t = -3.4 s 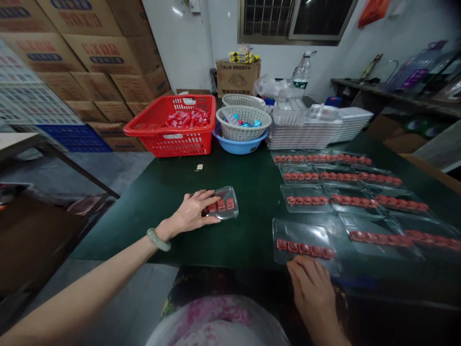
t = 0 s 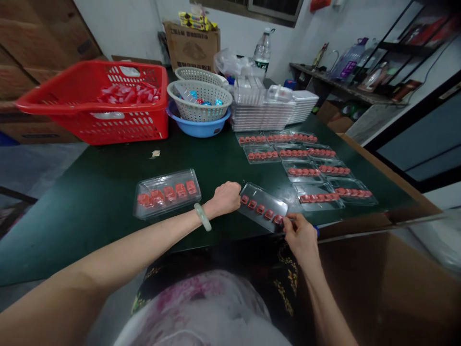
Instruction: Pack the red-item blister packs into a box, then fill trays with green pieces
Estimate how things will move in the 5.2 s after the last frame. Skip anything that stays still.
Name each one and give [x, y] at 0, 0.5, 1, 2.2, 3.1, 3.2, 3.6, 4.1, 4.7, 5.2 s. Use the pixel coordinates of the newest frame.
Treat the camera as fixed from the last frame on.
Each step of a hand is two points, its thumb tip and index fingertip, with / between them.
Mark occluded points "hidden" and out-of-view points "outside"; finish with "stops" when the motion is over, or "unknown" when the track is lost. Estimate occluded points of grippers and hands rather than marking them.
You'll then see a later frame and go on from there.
clear blister pack of red items: [263, 209] [261, 214] [165, 191] [163, 191] [163, 191] [163, 191] hidden hidden hidden hidden
clear blister pack of red items: [262, 155] [262, 155] [262, 155] [255, 170] [203, 187] [178, 180] [164, 192] [160, 194] [163, 191] [163, 191]
clear blister pack of red items: [252, 138] [252, 138] [252, 138] [252, 138] [252, 138] [252, 138] [252, 138] [252, 138] [249, 140] [238, 155]
left hand: [237, 197]/[237, 200] [234, 209]/[237, 211] [131, 203]/[137, 201] [193, 191]/[189, 164] [176, 189]/[183, 191] [149, 186]/[155, 194] [133, 202]/[128, 213] [125, 195]/[128, 189] [183, 204]/[183, 173] [200, 162]/[200, 166]
right hand: [287, 218]/[287, 217] [287, 226]/[289, 232] [204, 188]/[205, 192] [246, 178]/[245, 181] [235, 177]/[233, 174] [212, 167]/[208, 170] [190, 175]/[189, 176] [186, 178]/[185, 177] [252, 148]/[251, 146] [242, 165]/[243, 170]

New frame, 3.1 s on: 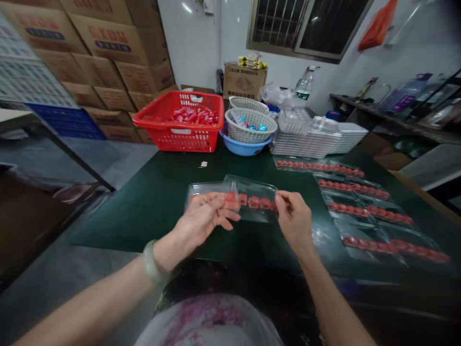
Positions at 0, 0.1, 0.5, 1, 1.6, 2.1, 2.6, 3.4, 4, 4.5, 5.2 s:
clear blister pack of red items: [251, 201] [230, 189] [212, 197] [210, 198] [213, 196] [213, 196] [213, 196] hidden hidden hidden hidden
clear blister pack of red items: [290, 164] [290, 164] [290, 164] [290, 164] [288, 162] [280, 176] [257, 183] [214, 195] [211, 196] [215, 194] [215, 194]
clear blister pack of red items: [368, 244] [368, 244] [368, 244] [368, 244] [368, 244] [368, 244] [368, 244] [368, 244] [368, 244] [368, 244] [325, 239]
left hand: [230, 198]/[234, 201] [208, 190]/[211, 198] [188, 200]/[183, 209] [186, 194]/[188, 189] [224, 211]/[228, 183] [251, 178]/[246, 180] unknown
right hand: [281, 198]/[279, 194] [259, 184]/[254, 186] [235, 187]/[234, 187] [232, 189]/[230, 187] [291, 171]/[290, 169] [283, 186]/[282, 191] [253, 192]/[258, 175] [233, 189]/[235, 184] [235, 192]/[235, 186] [310, 219]/[313, 207] [373, 266]/[373, 259]

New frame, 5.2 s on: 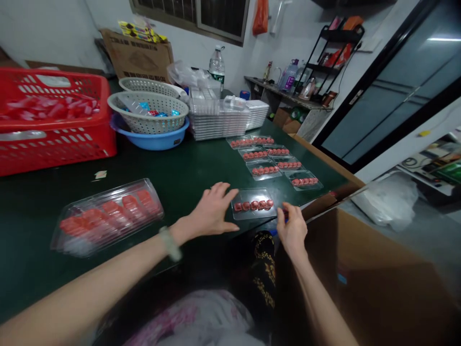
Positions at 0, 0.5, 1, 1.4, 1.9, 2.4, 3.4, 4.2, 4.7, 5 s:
clear blister pack of red items: [254, 205] [254, 205] [259, 205] [258, 211] [262, 216] [225, 212] hidden hidden hidden hidden
clear blister pack of red items: [265, 170] [265, 170] [265, 170] [265, 170] [265, 170] [265, 170] [265, 172] [243, 209] [236, 223] [228, 220]
left hand: [237, 228]/[238, 192] [255, 222]/[254, 196] [252, 220]/[257, 195] [249, 227]/[254, 200] [251, 234]/[257, 204] [204, 246]/[216, 200] [108, 230]/[115, 187] [231, 229]/[235, 193] [227, 233]/[231, 202] [224, 248]/[217, 202]
right hand: [280, 210]/[281, 204] [270, 204]/[266, 203] [271, 204]/[267, 195] [270, 210]/[268, 200] [275, 210]/[275, 195] [240, 211]/[241, 200] [247, 178]/[249, 171] [259, 208]/[260, 210] [258, 217]/[260, 222] [243, 219]/[245, 224]

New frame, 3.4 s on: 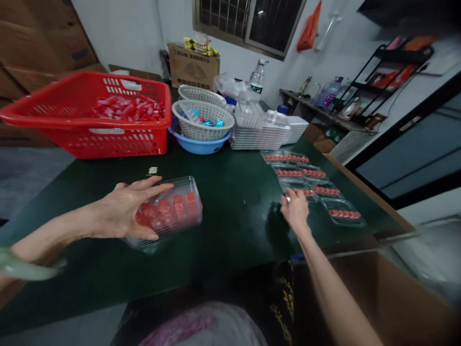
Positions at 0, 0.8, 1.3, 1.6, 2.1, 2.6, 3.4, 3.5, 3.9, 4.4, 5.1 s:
clear blister pack of red items: [300, 193] [273, 229] [267, 244] [260, 239] [261, 253] [165, 208] [176, 217] [176, 217] [176, 217] [174, 214] [136, 194]
small pale paper scrap: [153, 170] [153, 170] [153, 170] [153, 170] [153, 170] [153, 170] [153, 170] [149, 176] [175, 172] [203, 167] [203, 165]
left hand: [160, 226]/[170, 185] [264, 250]/[271, 211] [265, 256]/[269, 222] [262, 274]/[255, 218] [251, 292]/[260, 238] [159, 231]/[174, 190] [148, 256]/[172, 208] [149, 258]/[173, 208] [149, 251]/[175, 207] [154, 240]/[175, 206] [115, 214]/[138, 183]
right hand: [283, 197]/[285, 190] [294, 233]/[293, 235] [294, 245]/[294, 249] [276, 242]/[278, 248] [285, 257]/[287, 262] [196, 197]/[197, 201] [168, 169]/[163, 169] [155, 172]/[138, 171] [156, 173]/[158, 174] [204, 165]/[207, 169] [130, 209]/[119, 211]

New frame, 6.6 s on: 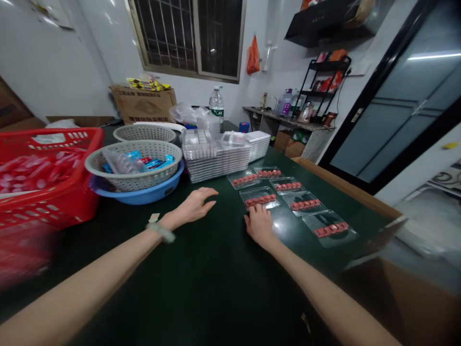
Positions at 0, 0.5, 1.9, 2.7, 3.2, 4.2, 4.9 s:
clear blister pack of red items: [260, 200] [229, 261] hidden hidden hidden hidden hidden
clear blister pack of red items: [244, 180] [247, 177] [232, 261] [229, 261] [229, 261] hidden hidden
clear blister pack of red items: [331, 229] [331, 229] [331, 229] [312, 257] [315, 264] [233, 253] [229, 260]
clear blister pack of red items: [305, 204] [305, 204] [305, 204] [305, 204] [305, 204] [306, 203] [291, 230]
left hand: [215, 202]/[219, 195] [245, 186]/[242, 182] [231, 292]/[227, 244] [316, 307]/[308, 245] [321, 315]/[304, 251] [235, 283]/[233, 241] [272, 262]/[263, 223]
right hand: [247, 217]/[247, 212] [231, 277]/[224, 269] [312, 249]/[311, 239] [340, 264]/[338, 251] [344, 275]/[340, 275] [298, 223]/[299, 215] [312, 229]/[307, 224]

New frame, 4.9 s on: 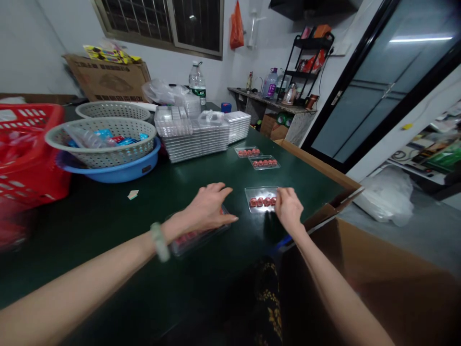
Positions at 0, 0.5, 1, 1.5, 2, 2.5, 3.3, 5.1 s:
clear blister pack of red items: [263, 201] [272, 204] [264, 193] [202, 223] [204, 222] [201, 221] [201, 221] hidden
clear blister pack of red items: [264, 162] [264, 162] [264, 162] [264, 162] [264, 162] [262, 163] [264, 200] [207, 221]
left hand: [236, 220]/[232, 192] [273, 221]/[268, 195] [258, 213]/[266, 180] [206, 244]/[210, 207] [203, 241]/[212, 208] [206, 251]/[209, 208] [265, 217]/[257, 192] [204, 241]/[205, 204]
right hand: [277, 196]/[274, 194] [289, 207]/[287, 210] unknown

